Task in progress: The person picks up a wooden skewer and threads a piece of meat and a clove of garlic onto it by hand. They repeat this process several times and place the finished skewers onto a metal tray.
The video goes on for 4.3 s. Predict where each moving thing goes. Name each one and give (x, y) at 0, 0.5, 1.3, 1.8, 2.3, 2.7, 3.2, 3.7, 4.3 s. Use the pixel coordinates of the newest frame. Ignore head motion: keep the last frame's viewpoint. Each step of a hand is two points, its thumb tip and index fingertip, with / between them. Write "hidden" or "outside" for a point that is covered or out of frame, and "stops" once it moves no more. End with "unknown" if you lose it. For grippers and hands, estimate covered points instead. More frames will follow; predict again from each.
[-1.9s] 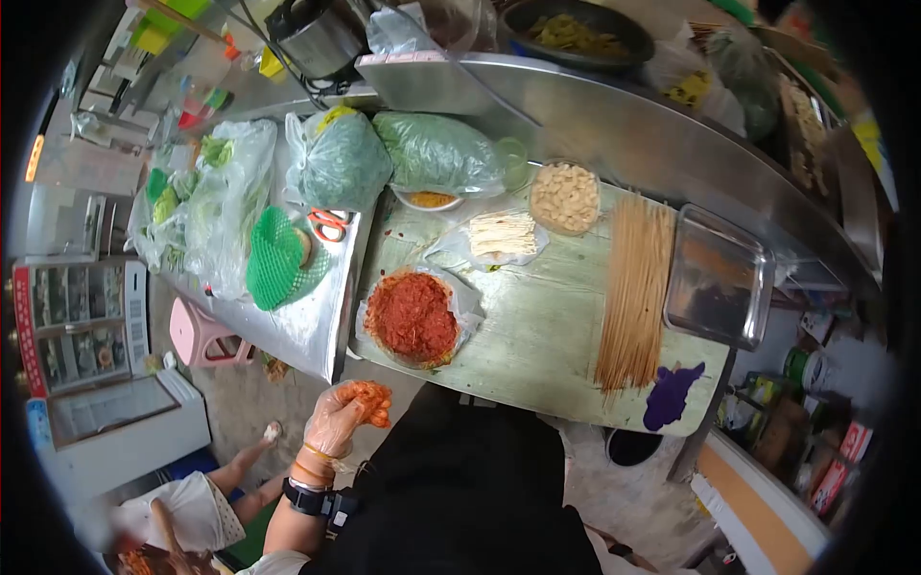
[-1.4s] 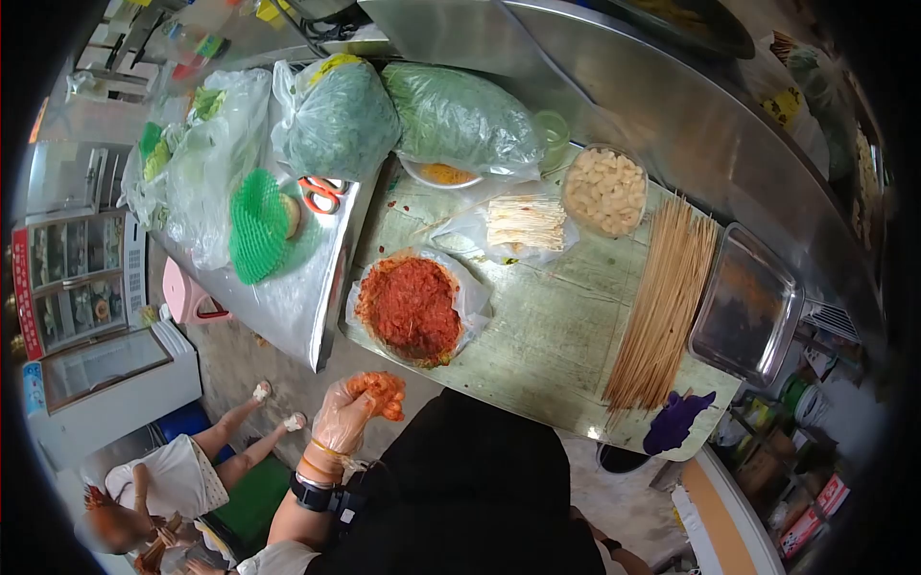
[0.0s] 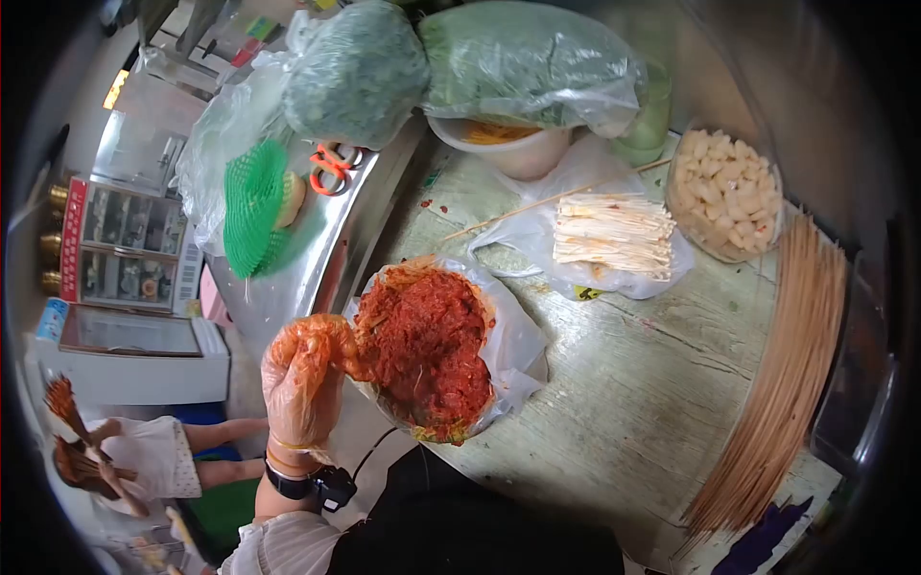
clear container of peeled garlic: (724, 194) (724, 194) (724, 194) (724, 194) (724, 194) (722, 189) (730, 204) (639, 451) (566, 458)
left hand: (313, 347)/(328, 336) (385, 397)/(397, 383) (393, 384)/(400, 356) (430, 464)/(420, 445) (427, 410)/(426, 400) (414, 413)/(417, 403) (418, 416)/(418, 406) (431, 430)/(429, 422) (428, 440)/(432, 436)
right hand: (594, 496)/(600, 488) outside unknown

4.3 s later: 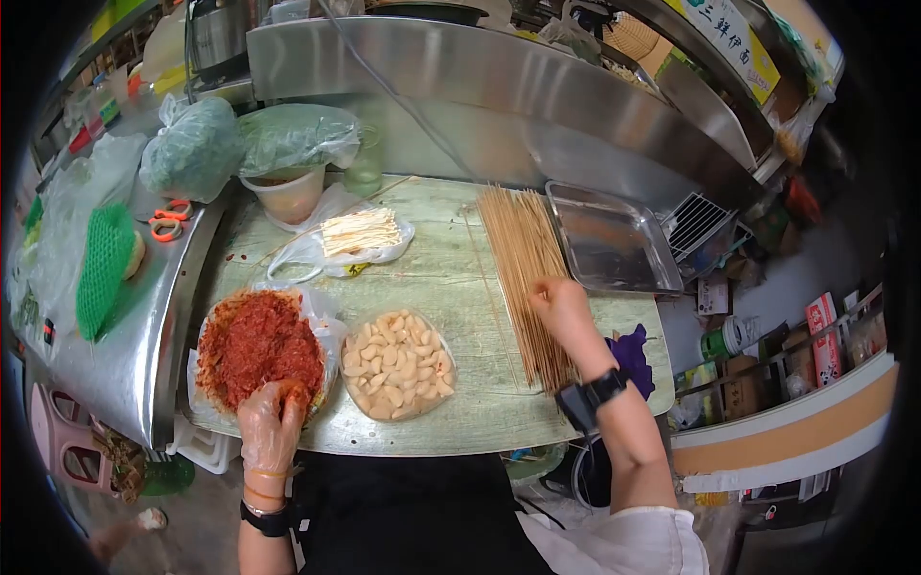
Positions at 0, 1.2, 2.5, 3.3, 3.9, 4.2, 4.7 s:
long plastic bag of green vegetables: (296, 139) (296, 139) (296, 139) (282, 123) (300, 141) stops
left hand: (291, 396)/(292, 391) (219, 384)/(216, 372) (253, 380)/(246, 365) (258, 376)/(257, 365) (267, 382)/(258, 366) stops
right hand: (527, 302)/(534, 295) (551, 279)/(560, 285) (427, 209)/(437, 210) (296, 124)/(278, 103) (298, 188)/(294, 174) (301, 179)/(302, 174) (300, 181)/(299, 180)

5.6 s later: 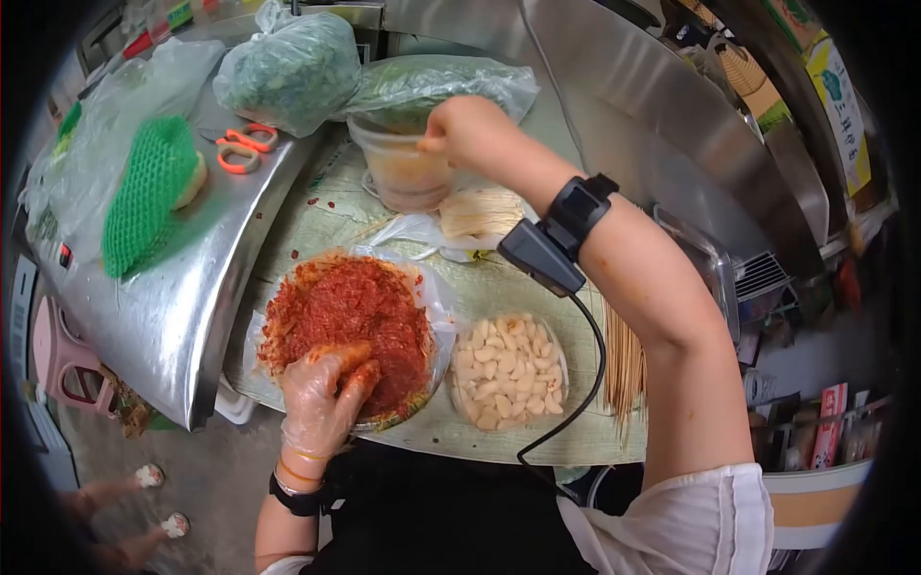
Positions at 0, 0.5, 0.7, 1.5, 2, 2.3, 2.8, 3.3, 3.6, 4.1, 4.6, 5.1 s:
pair of wooden skewers: hidden hidden hidden (655, 336) (681, 333) (708, 334) (674, 338) (605, 362) (617, 336) (586, 315) (573, 319) (756, 318)
right hand: (420, 150)/(442, 146) (449, 154)/(441, 141) (614, 214)/(613, 207) (640, 314)/(639, 324) (665, 310)/(668, 325) (696, 308)/(689, 316) (675, 296)/(672, 310) (592, 366)/(591, 375) (712, 314)/(707, 305) (583, 327)/(578, 312) (562, 326)/(562, 318) (743, 329)/(737, 311)

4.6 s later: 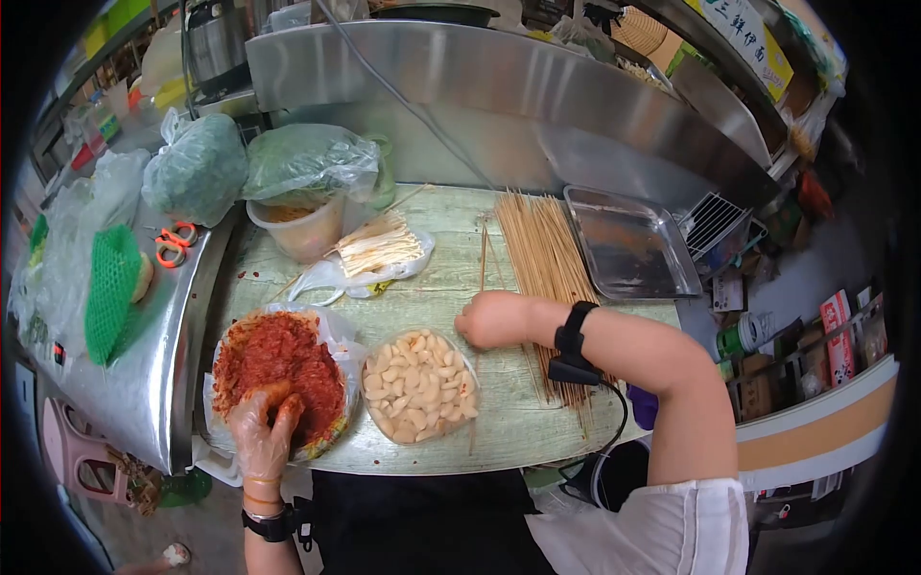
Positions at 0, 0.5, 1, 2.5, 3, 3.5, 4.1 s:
pair of wooden skewers: (479, 323) (590, 263) (508, 395) (539, 416) (532, 419) (565, 397) (521, 412)
piece of red marinated meat: hidden hidden hidden hidden (255, 388) (273, 403) (288, 394)
left hand: (292, 404)/(286, 394) (272, 401)/(272, 388) (227, 402)/(225, 388) (255, 393)/(264, 373) (249, 384)/(252, 384) (266, 392)/(274, 383) (284, 396)/(288, 379)
right hand: (476, 333)/(475, 325) (620, 280)/(608, 264) (530, 357)/(518, 379) (482, 398)/(468, 417) (479, 396)/(466, 413) (550, 359)/(520, 369) (447, 388)/(434, 400)

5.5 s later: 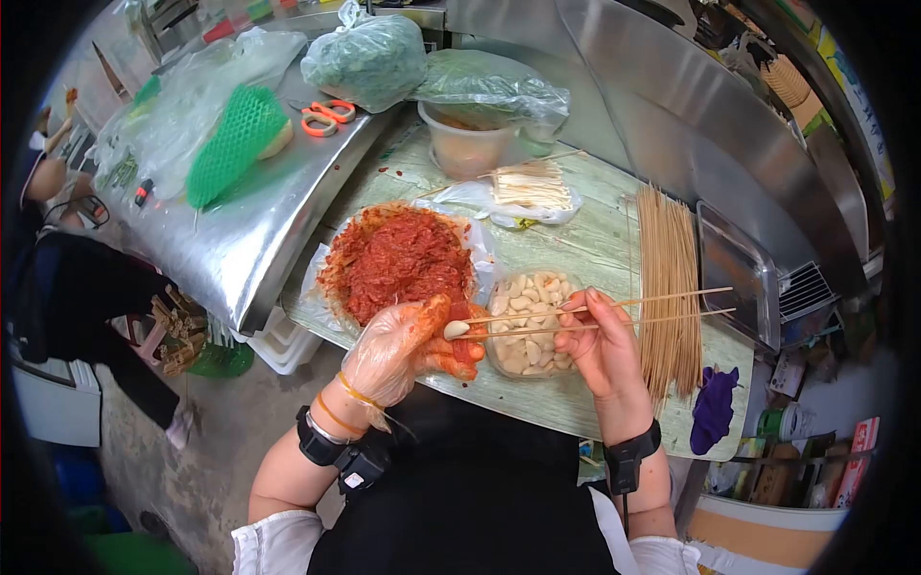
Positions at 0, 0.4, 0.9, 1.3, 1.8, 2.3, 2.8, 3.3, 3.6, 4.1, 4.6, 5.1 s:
pair of wooden skewers: (597, 315) (608, 324) (608, 333) (605, 362) (573, 412) (572, 410) (554, 412) (531, 412) (495, 409) (482, 420) (541, 395) (762, 305)
piece of red marinated meat: (459, 319) (443, 320) (444, 325) (429, 301) (418, 286) (409, 280) (406, 280) (394, 274) (392, 273) (394, 270) (387, 260) (739, 242)
peeled garlic clove: (456, 329) (443, 318) (446, 325) (418, 298) (414, 282) (408, 279) (404, 277) (394, 270) (391, 267) (394, 265) (636, 244) (739, 240)
left hand: (434, 306)/(468, 312) (422, 320)/(444, 308) (424, 325)/(443, 306) (394, 301)/(416, 286) (391, 294)/(407, 270) (388, 291)/(397, 268) (389, 286)/(395, 265) (381, 280)/(384, 264) (379, 275)/(383, 259) (382, 274)/(386, 257) (372, 260)/(377, 241) (394, 264)/(385, 237)
right hand: (598, 293)/(574, 302) (597, 298)/(566, 309) (588, 308)/(554, 319) (584, 330)/(548, 338) (537, 378)/(516, 366) (512, 362)/(496, 354) (493, 358)/(476, 350) (455, 353)/(452, 340) (438, 349)/(434, 337) (423, 344)/(418, 332) (473, 345)/(470, 330) (763, 301)/(758, 294)

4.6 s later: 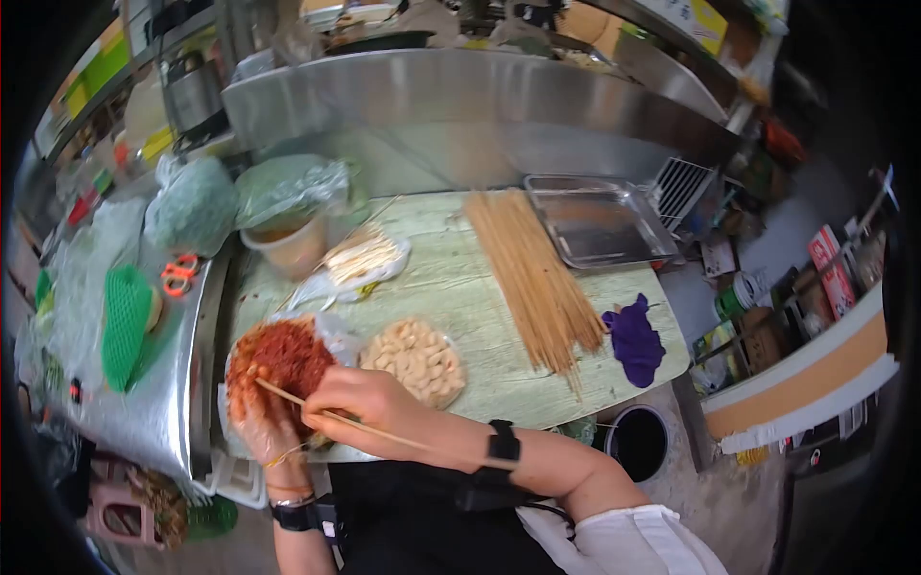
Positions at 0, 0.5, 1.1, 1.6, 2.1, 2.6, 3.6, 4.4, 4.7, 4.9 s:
pair of wooden skewers: (381, 433) (620, 232) (601, 245) stops
pair of wooden skewers: hidden hidden hidden (553, 291) (525, 270) (476, 317) (496, 334) (499, 318) (500, 311) (492, 293)
piece of red marinated meat: (258, 378) (576, 190) (585, 207) stops
peeled garlic clove: (458, 257) (574, 189) (585, 207) stops
left hand: (249, 382)/(248, 366) (265, 379)/(252, 360) (272, 376)/(262, 358) (272, 379)/(264, 359) (226, 381)/(222, 360) (259, 413)/(255, 400) (248, 390)/(239, 380) (265, 382)/(270, 369) (275, 379)/(280, 371) (279, 378)/(285, 372)
right hand: (322, 417)/(315, 407) (623, 226)/(615, 223) (528, 279)/(539, 280) (541, 263)/(542, 273) (548, 241)/(539, 239) (427, 357)/(422, 355) (430, 363)/(422, 362) (417, 357)/(406, 358) (400, 354)/(393, 361) (427, 315)/(417, 329)

